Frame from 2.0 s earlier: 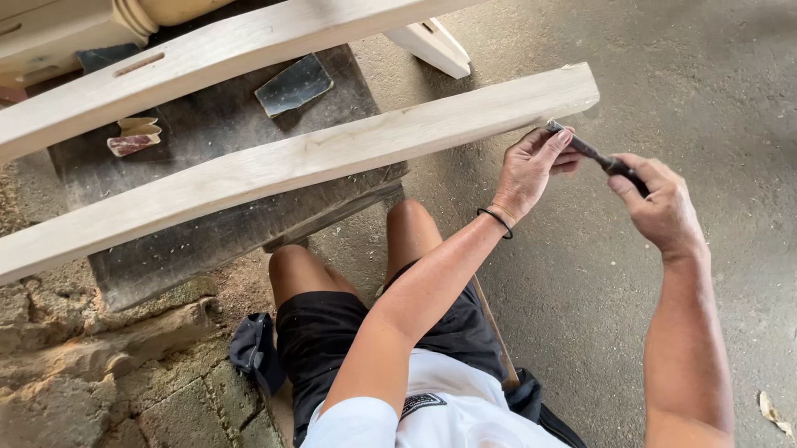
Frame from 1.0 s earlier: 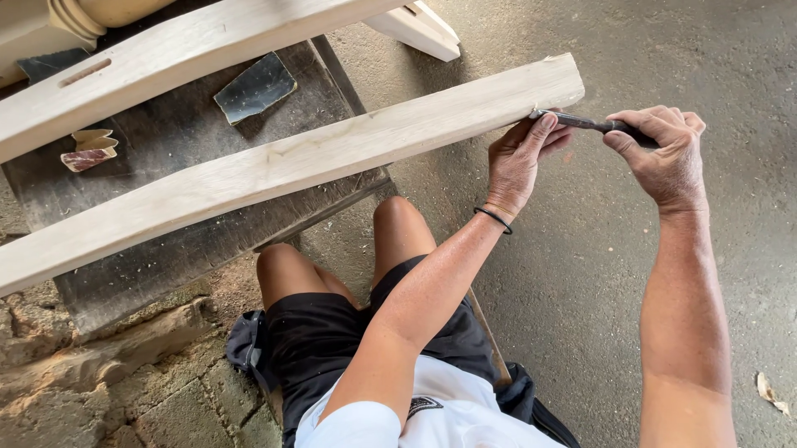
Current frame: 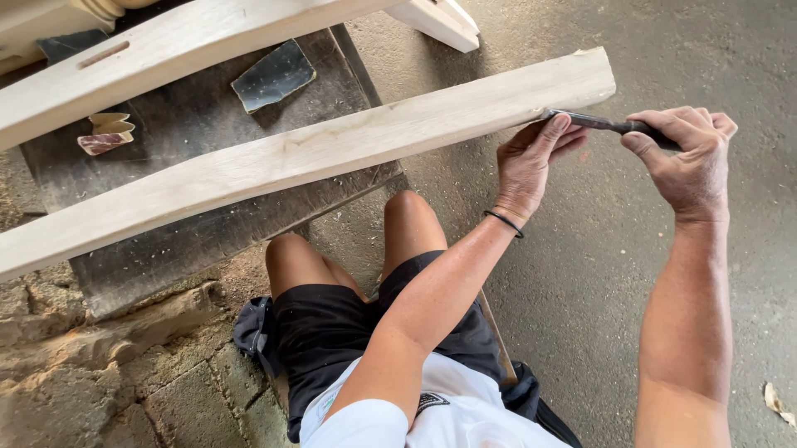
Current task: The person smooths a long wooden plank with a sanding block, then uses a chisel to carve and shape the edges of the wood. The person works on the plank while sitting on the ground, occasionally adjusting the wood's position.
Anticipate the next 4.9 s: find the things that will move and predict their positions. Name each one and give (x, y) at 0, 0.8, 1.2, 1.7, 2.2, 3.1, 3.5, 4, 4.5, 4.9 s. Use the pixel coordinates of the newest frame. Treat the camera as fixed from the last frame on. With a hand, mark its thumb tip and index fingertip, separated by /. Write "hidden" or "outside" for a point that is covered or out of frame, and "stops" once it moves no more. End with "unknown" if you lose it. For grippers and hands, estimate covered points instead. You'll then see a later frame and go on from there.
chisel with a dark handle: (618, 127) (598, 128) (590, 123) (580, 126) (566, 128) (528, 135) (526, 136) (506, 139) (492, 146) (487, 144)
left hand: (564, 121)/(569, 120) (539, 130)/(543, 130) (533, 122)/(540, 119) (522, 124)/(528, 120) (506, 131)/(513, 125) (464, 138)/(474, 136) (463, 141)/(473, 137) (444, 143)/(454, 140) (430, 149)/(440, 150) (427, 148)/(439, 148)
right hand: (622, 138)/(630, 122) (605, 138)/(614, 124) (601, 134)/(609, 121) (592, 136)/(603, 120) (575, 139)/(585, 123) (537, 142)/(546, 128) (537, 145)/(547, 131) (516, 148)/(527, 131) (503, 153)/(512, 136) (499, 153)/(508, 134)

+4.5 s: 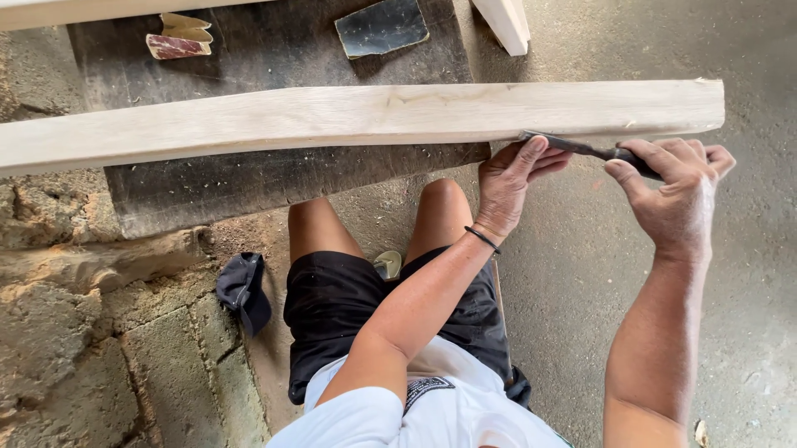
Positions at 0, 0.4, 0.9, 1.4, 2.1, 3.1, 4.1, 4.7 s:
long pale wooden plank with a slight bend: (309, 117) (309, 117) (309, 117) (309, 117) (309, 117) (337, 113) (320, 139) (315, 140)
chisel with a dark handle: (604, 154) (600, 151) (559, 143) (564, 147) (525, 149) (723, 224) (792, 249) (779, 256)
left hand: (542, 143)/(548, 145) (540, 141)/(548, 144) (493, 135)/(528, 144) (499, 136)/(529, 147) (463, 146)/(495, 150) (697, 131)/(689, 84) (669, 177)/(696, 125) (678, 274)/(687, 248)
right hand: (606, 163)/(622, 149) (603, 163)/(619, 147) (561, 155)/(575, 139) (566, 157)/(580, 143) (529, 160)/(542, 141) (721, 229)/(722, 222) (796, 255)/(763, 250) (779, 255)/(775, 234)

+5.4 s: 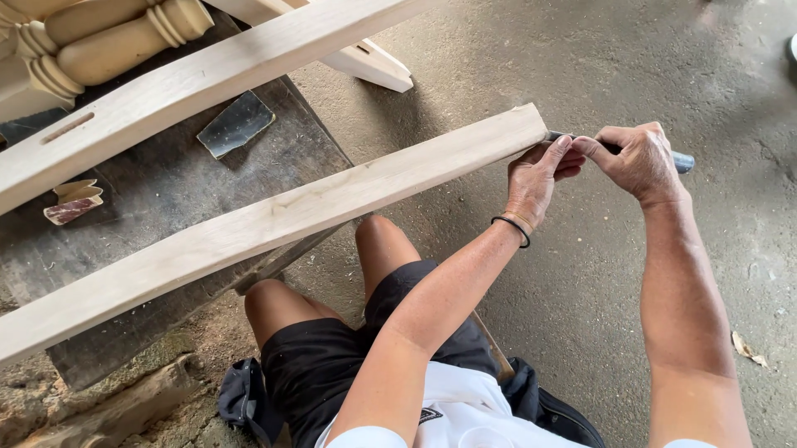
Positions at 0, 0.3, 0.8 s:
chisel with a dark handle: (608, 147) (610, 140) (583, 146)
left hand: (567, 139)/(576, 141) (564, 139)/(573, 138) (541, 159)/(549, 163)
right hand: (578, 140)/(601, 161) (575, 137)/(612, 156) (546, 154)/(581, 169)

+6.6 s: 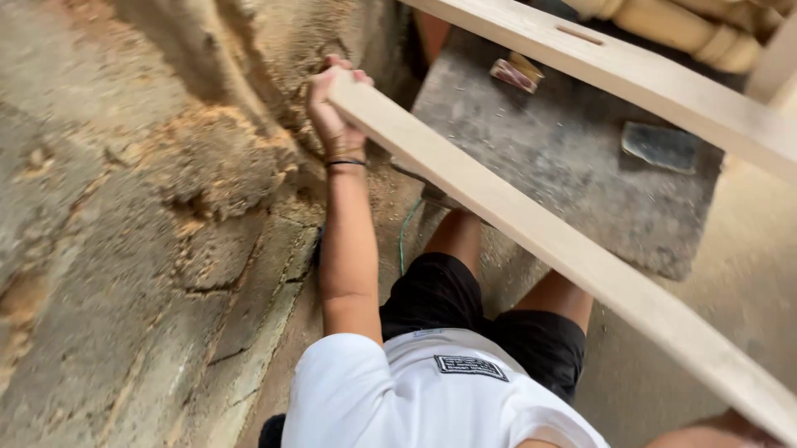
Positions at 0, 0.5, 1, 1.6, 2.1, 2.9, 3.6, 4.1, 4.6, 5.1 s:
long pale wooden plank with a slight bend: (585, 264) (679, 250) (688, 180) (639, 152) (656, 152) (677, 133) (687, 136) (630, 158) (580, 186) (591, 181)
chisel with a dark handle: hidden hidden outside (779, 191) (761, 220) (709, 197) (594, 264) (464, 305) (423, 326) (425, 333)
left hand: (332, 75)/(335, 64) (318, 77)/(319, 61) (284, 145)/(282, 134) (298, 189)/(296, 173) (344, 205)/(347, 196) (376, 237)/(383, 220) (369, 258)/(370, 231) (364, 259)/(369, 236) (354, 252)/(369, 243) (356, 253)/(368, 243)

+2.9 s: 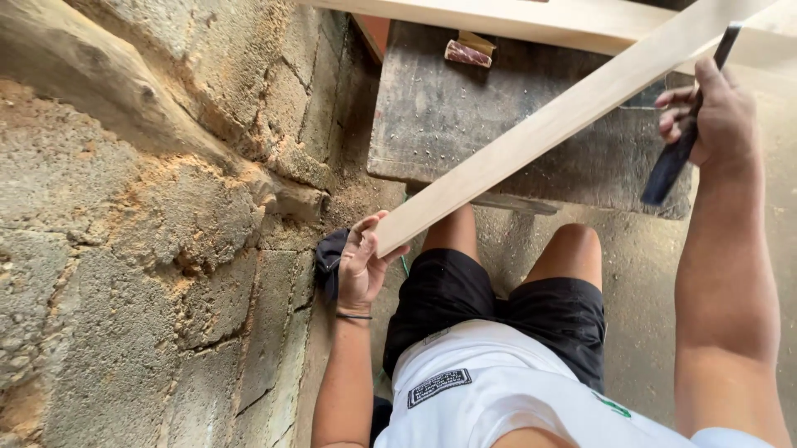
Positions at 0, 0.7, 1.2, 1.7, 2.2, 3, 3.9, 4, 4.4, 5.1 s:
long pale wooden plank with a slight bend: (648, 60) (658, 60) (607, 97) (563, 138) (573, 130) (593, 109) (591, 109) (592, 109) (581, 106) (441, 190)
chisel with a dark handle: (692, 117) (595, 212) (477, 285) (442, 317) (446, 323) (442, 323) (412, 268) (409, 259) (406, 247) (380, 251)
left hand: (373, 240)/(375, 222) (371, 263)/(365, 235) (365, 265)/(365, 241) (354, 260)/(367, 248) (356, 260)/(366, 248) (369, 271)/(360, 242) (352, 252)/(362, 241) (351, 250)/(362, 238) (348, 246)/(358, 235) (360, 255)/(362, 234)
right hand: (703, 61)/(690, 68) (599, 184)/(591, 180) (468, 269)/(451, 259) (432, 303)/(414, 272) (435, 310)/(418, 281) (428, 310)/(405, 284) (403, 266)/(373, 243) (398, 260)/(370, 238) (393, 252)/(363, 235) (370, 256)/(346, 247)

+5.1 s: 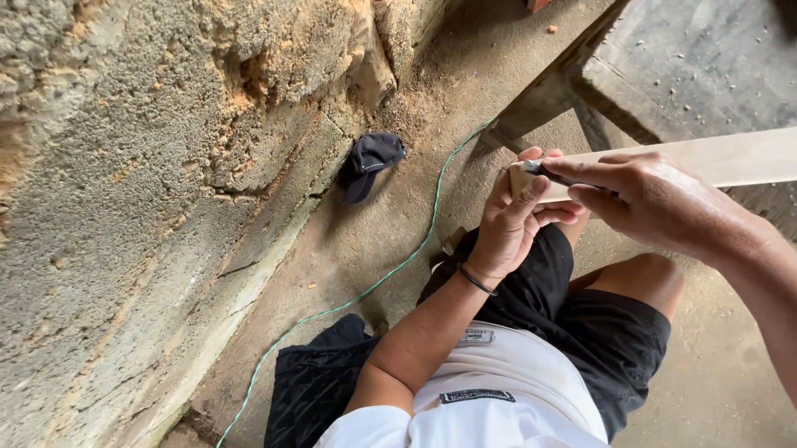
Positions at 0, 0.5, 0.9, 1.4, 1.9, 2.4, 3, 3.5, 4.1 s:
long pale wooden plank with a slight bend: (775, 154) (751, 154) (749, 155) (738, 155) (781, 158) (765, 154) (719, 172) (734, 155) (741, 171)
chisel with a dark handle: (604, 194) (595, 201) (605, 215) (647, 245) (614, 231) (635, 216) (606, 148) (603, 139) (625, 140)
left hand: (539, 183)/(541, 155) (537, 179)/(540, 156) (533, 178)/(539, 154) (530, 176)/(539, 156) (521, 166)/(544, 164) (514, 157)/(541, 154) (538, 172)/(541, 151) (553, 177)/(549, 170) (551, 185)/(526, 145)
right hand: (577, 194)/(544, 163) (579, 196)/(542, 166) (574, 195)/(532, 165) (564, 192)/(556, 190) (544, 180)/(544, 189) (590, 181)/(563, 143) (581, 155)/(539, 153) (577, 151)/(544, 157) (583, 143)/(544, 128)

